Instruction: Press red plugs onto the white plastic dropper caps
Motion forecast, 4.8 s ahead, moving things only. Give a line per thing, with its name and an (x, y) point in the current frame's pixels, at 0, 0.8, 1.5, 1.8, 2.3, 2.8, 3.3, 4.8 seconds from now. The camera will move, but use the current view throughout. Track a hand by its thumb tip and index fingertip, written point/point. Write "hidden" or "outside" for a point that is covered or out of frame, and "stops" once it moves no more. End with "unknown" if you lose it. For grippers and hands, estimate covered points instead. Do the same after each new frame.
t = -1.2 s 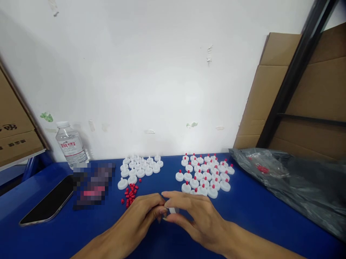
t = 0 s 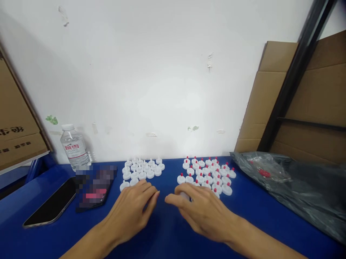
white plastic dropper cap: (184, 196) (180, 169) (182, 170) (183, 171) stops
white plastic dropper cap: (161, 166) (161, 166) (159, 167) (161, 180) (170, 218) (175, 207) (173, 214) (176, 185)
small red plug: hidden (178, 164) (181, 165) (182, 166) (185, 167) stops
small red plug: hidden hidden hidden hidden hidden (167, 201) (166, 209) (176, 179)
left hand: (156, 193)/(155, 204) (138, 189)/(148, 190) (139, 187)/(146, 187) (141, 187)/(146, 191) (146, 190)/(149, 192) (165, 201)/(171, 201) (165, 210)/(164, 220) (140, 183)/(141, 175)
right hand: (182, 201)/(164, 200) (174, 166)/(177, 164) (157, 173)/(159, 170) (165, 157)/(165, 163) (171, 232)/(165, 228) (173, 217)/(174, 209) (181, 217)/(177, 225) (168, 234)/(163, 213)

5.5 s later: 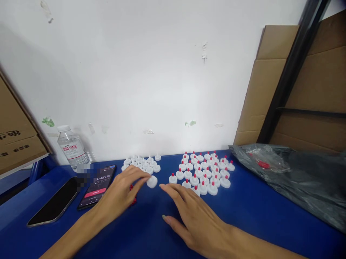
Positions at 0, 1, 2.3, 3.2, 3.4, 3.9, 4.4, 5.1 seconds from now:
white plastic dropper cap: (152, 181) (167, 209) (166, 211) (170, 206) (170, 204) (171, 207) (171, 209) (173, 194)
small red plug: hidden hidden hidden hidden hidden (162, 206) (167, 203) (174, 190)
left hand: (147, 179)/(152, 180) (131, 181)/(132, 184) (136, 177)/(136, 178) (155, 209)/(155, 215) (155, 207)/(158, 212) (156, 209)/(161, 215) (165, 206)/(167, 212) (148, 183)/(151, 183)
right hand: (168, 220)/(161, 188) (169, 217)/(163, 205) (167, 222)/(162, 207) (166, 213)/(163, 208) (166, 211)/(163, 202) (166, 217)/(163, 200) (169, 222)/(162, 191) (169, 232)/(161, 223)

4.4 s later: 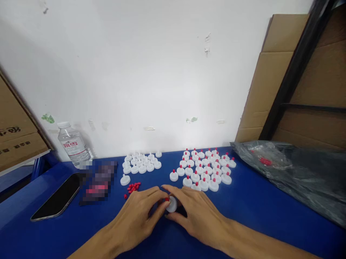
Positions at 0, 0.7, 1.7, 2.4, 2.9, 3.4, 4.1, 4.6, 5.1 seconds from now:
white plastic dropper cap: (171, 204) (175, 190) stops
white plastic dropper cap: (125, 180) hidden (164, 191) (150, 201) (167, 205) (172, 209) (171, 205) (171, 209) (170, 216)
small red plug: (168, 199) (175, 185) stops
left hand: (166, 202)/(168, 208) (149, 179)/(152, 179) (161, 185)/(159, 188) (159, 202)/(163, 197) (169, 213)/(187, 203) (147, 177)/(149, 174) (136, 181)/(138, 186) (153, 178)/(150, 182) (170, 198)/(170, 206)
right hand: (169, 217)/(162, 187) (170, 227)/(161, 218) (167, 217)/(165, 182) (170, 208)/(175, 220) (166, 207)/(161, 200) (164, 219)/(164, 204) (164, 212)/(165, 202) (164, 224)/(167, 200) (159, 233)/(166, 217)

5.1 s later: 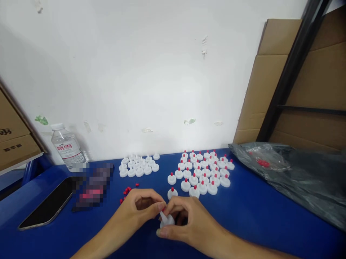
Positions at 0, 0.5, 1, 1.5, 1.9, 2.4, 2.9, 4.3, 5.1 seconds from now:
white plastic dropper cap: (167, 222) (174, 209) (173, 208) (172, 219) (173, 228) (154, 200) (168, 194) stops
white plastic dropper cap: (131, 173) (131, 173) (131, 173) (131, 173) (131, 173) (131, 173) hidden (131, 171) (169, 220)
small red plug: hidden (165, 204) hidden hidden hidden hidden (168, 188) stops
left hand: (168, 202)/(167, 210) (167, 205)/(164, 214) (162, 204)/(159, 220) (158, 218)/(169, 208) (158, 222)/(168, 223) (155, 191)/(143, 206) (136, 174)/(137, 189) (129, 169)/(129, 171) (140, 178)/(143, 178)
right hand: (156, 240)/(163, 222) (165, 221)/(166, 198) (165, 224)/(163, 201) (167, 240)/(160, 196) (168, 242)/(157, 204) (169, 215)/(170, 219) (169, 219)/(177, 233) (168, 225)/(162, 222) (163, 233)/(158, 218)

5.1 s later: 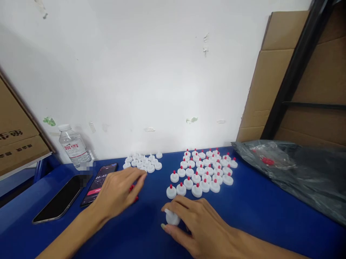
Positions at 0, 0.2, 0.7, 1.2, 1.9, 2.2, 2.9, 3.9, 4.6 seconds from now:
white plastic dropper cap: (172, 217) (173, 217) (172, 216) (172, 211) (174, 205) (174, 209) (175, 203) (173, 205) (162, 187)
small red plug: hidden hidden hidden hidden hidden (168, 201) (165, 200) (164, 202) (162, 181)
left hand: (143, 177)/(146, 177) (138, 173)/(140, 176) (141, 179)/(142, 183) (155, 184)/(161, 182) (167, 199)/(171, 202) (168, 200)/(172, 203) (165, 202)/(164, 213) (167, 205)/(164, 220) (158, 194)/(162, 192)
right hand: (167, 230)/(161, 215) (167, 229)/(161, 213) (166, 230)/(161, 211) (168, 221)/(164, 208) (170, 213)/(169, 207) (169, 218)/(169, 209) (173, 213)/(166, 191) (170, 217)/(165, 190) (176, 212)/(170, 217)

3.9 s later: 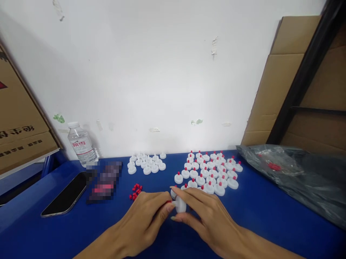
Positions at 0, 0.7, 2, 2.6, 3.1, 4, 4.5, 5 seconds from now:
white plastic dropper cap: (180, 205) (167, 187) hidden hidden hidden hidden hidden hidden
white plastic dropper cap: (147, 170) (147, 170) (147, 170) (150, 174) (179, 206) stops
small red plug: (170, 202) (166, 181) hidden hidden hidden hidden hidden hidden
left hand: (172, 205)/(169, 220) (162, 194)/(166, 192) (145, 174)/(149, 166) (149, 174)/(154, 166) (175, 197)/(176, 201) (142, 183)/(139, 188) (140, 184)/(137, 190) (141, 184)/(136, 191)
right hand: (176, 217)/(170, 190) (181, 212)/(175, 217) (156, 196)/(158, 183) (188, 183)/(188, 182) (170, 214)/(169, 203) (172, 205)/(182, 213) (172, 206)/(182, 212) (172, 206)/(179, 210)

